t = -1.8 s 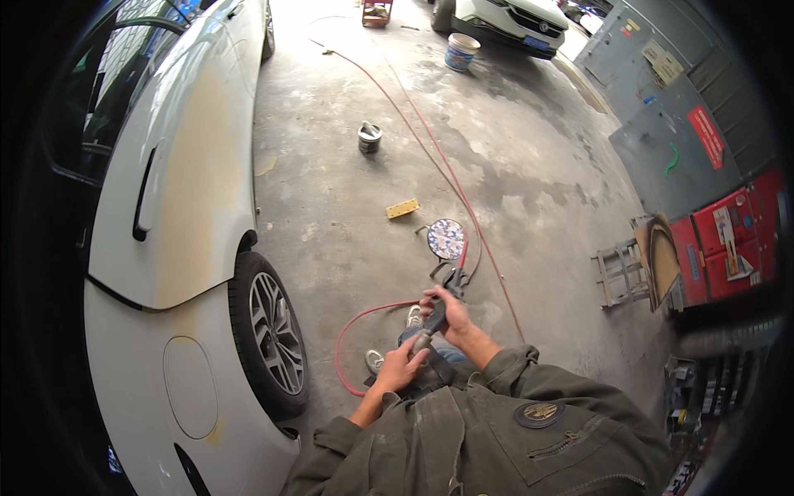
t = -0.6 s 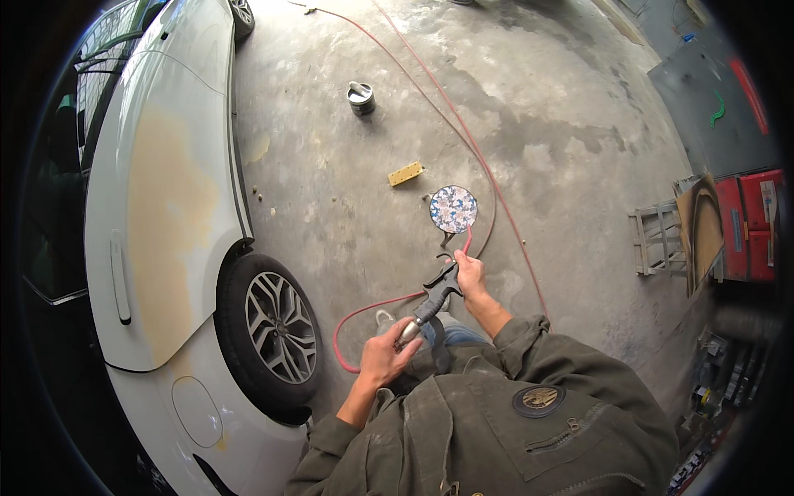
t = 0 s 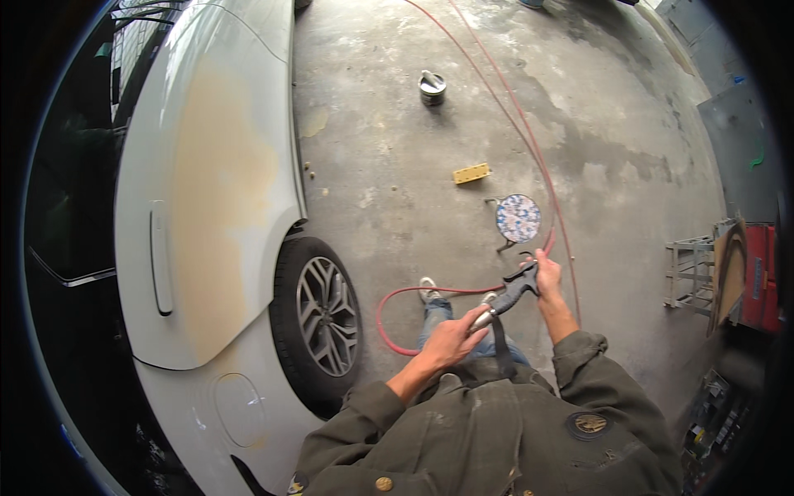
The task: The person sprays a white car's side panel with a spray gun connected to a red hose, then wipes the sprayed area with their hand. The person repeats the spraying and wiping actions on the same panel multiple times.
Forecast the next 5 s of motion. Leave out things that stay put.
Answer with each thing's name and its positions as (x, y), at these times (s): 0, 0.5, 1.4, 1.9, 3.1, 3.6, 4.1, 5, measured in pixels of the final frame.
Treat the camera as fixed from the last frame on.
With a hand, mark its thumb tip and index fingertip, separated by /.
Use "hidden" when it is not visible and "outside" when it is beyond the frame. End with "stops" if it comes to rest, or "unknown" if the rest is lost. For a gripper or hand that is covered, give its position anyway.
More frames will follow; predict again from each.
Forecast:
black air spray gun with red nozzle: (516, 288) (497, 283) (517, 258) (498, 239) (436, 195) (439, 191) (425, 184) (441, 207)
long red air hose: (380, 310) (358, 302) (348, 304) (338, 305) (349, 239) (351, 234) (350, 207) (366, 208)
left hand: (484, 333)/(485, 305) (457, 323)/(461, 298) (465, 316)/(474, 282) (447, 289)/(449, 271) (221, 195)/(210, 164) (232, 142)/(225, 116) (236, 155)/(231, 128) unknown
right hand: (537, 249)/(528, 259) (522, 248)/(513, 256) (548, 205)/(539, 218) (521, 188)/(515, 196) (424, 191)/(420, 199) (429, 189)/(424, 197) (416, 181)/(410, 187) (430, 202)/(424, 206)

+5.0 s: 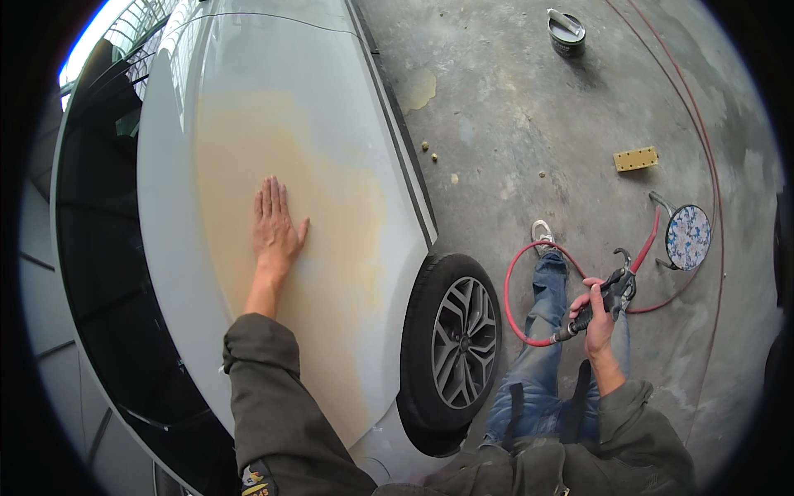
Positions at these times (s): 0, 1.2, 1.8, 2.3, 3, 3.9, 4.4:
black air spray gun with red nozzle: (610, 293) (590, 274) (614, 270) (604, 262) (625, 277) (622, 285) (624, 335)
long red air hose: (507, 283) (497, 256) (512, 256) (506, 238) (526, 264) (512, 321) (507, 380)
right hand: (597, 285)/(587, 282) (577, 265)/(568, 264) (601, 260)/(589, 260) (592, 251)/(581, 252) (614, 265)/(603, 264) (607, 282)/(598, 279) (611, 336)/(603, 333)

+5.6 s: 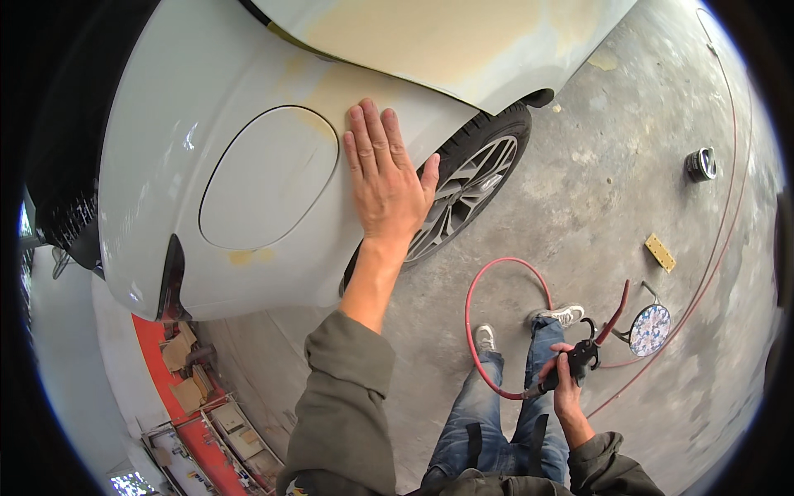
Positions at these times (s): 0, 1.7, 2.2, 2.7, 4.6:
black air spray gun with red nozzle: (574, 361) (614, 342) (619, 333) (633, 355) outside
long red air hose: (469, 304) (473, 271) (500, 285) (493, 301) (690, 54)
left hand: (435, 156)/(382, 107) (491, 333)/(484, 315) (502, 382)/(487, 377) (486, 392)/(475, 383) unknown
right hand: (563, 353)/(555, 348) (607, 326)/(588, 322) (617, 324)/(608, 328) (642, 341)/(630, 335) outside

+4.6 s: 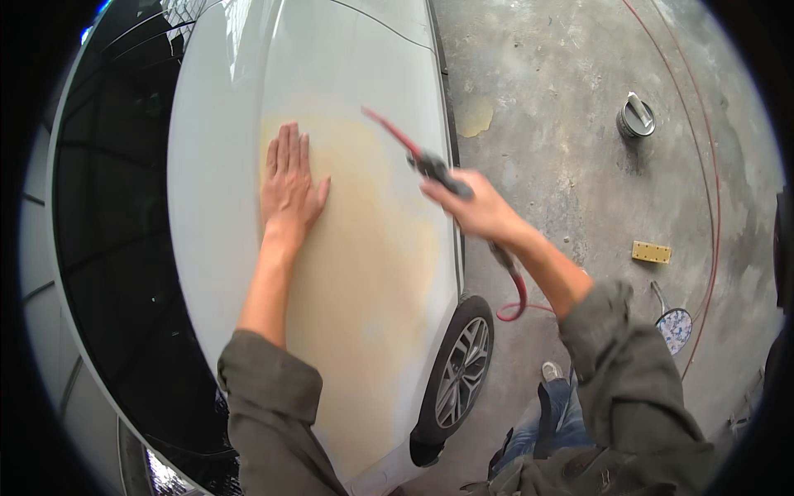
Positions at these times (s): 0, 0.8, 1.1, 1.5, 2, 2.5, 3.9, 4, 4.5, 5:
black air spray gun with red nozzle: (437, 171) (523, 378) (514, 425) (503, 441) (528, 414) (553, 379) (555, 336) (552, 337) (558, 337) (545, 424)
long red air hose: (511, 315) (501, 424) (493, 445) (500, 463) (530, 395) (526, 382) (544, 371) (542, 371) (526, 354) (501, 430)
left hand: (323, 176)/(301, 134) (365, 278)/(339, 245) (377, 374)/(351, 358) (384, 434)/(361, 427) (408, 341)/(393, 315) (419, 291)/(413, 257) (372, 240)/(364, 197) (362, 224)/(349, 180) (366, 206)/(349, 169) unknown
right hand: (417, 154)/(444, 176) (514, 388)/(509, 382) (505, 434)/(502, 426) (495, 450)/(493, 443) (521, 423)/(518, 418) (544, 389)/(538, 381) (545, 347)/(538, 339) (543, 346)/(536, 338) (547, 347)/(542, 339) (534, 436)/(532, 420)

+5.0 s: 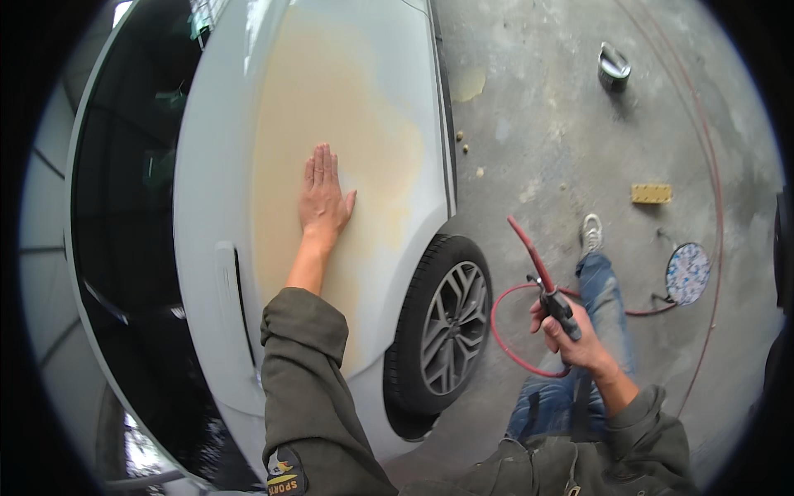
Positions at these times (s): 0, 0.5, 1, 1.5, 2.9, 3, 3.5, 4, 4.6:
black air spray gun with red nozzle: (557, 309) (687, 340) (725, 355) hidden hidden hidden hidden outside outside
long red air hose: (494, 322) (519, 332) (551, 356) (722, 364) (745, 106) (734, 80) hidden outside outside
right hand: (544, 322)/(537, 313) (671, 444)/(653, 422) unknown

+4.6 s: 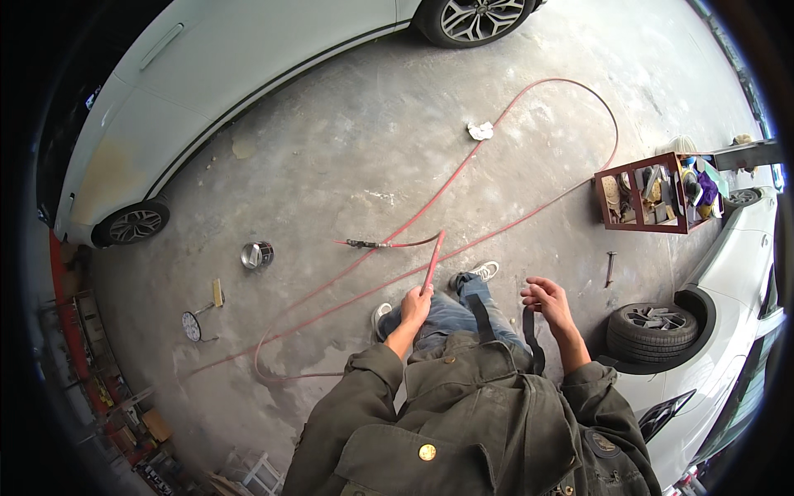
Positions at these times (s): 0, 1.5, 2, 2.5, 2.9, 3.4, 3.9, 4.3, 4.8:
black air spray gun with red nozzle: (363, 244) hidden hidden hidden hidden (369, 261) stops
long red air hose: (432, 267) (596, 81) stops
left hand: (428, 286)/(427, 295) (591, 112)/(586, 115) (585, 122)/(576, 125) (568, 94)/(566, 93) (580, 46)/(579, 44) (625, 98)/(625, 104) (616, 132)/(615, 139) (508, 194)/(502, 202) (422, 255)/(424, 252)
right hand: (532, 283)/(526, 279) (692, 223)/(688, 222) (696, 195)/(692, 193) (724, 177)/(720, 176) (698, 196)/(694, 194) (655, 187)/(649, 186) (476, 32)/(477, 33) (425, 32)/(426, 36) (362, 63)/(368, 66)

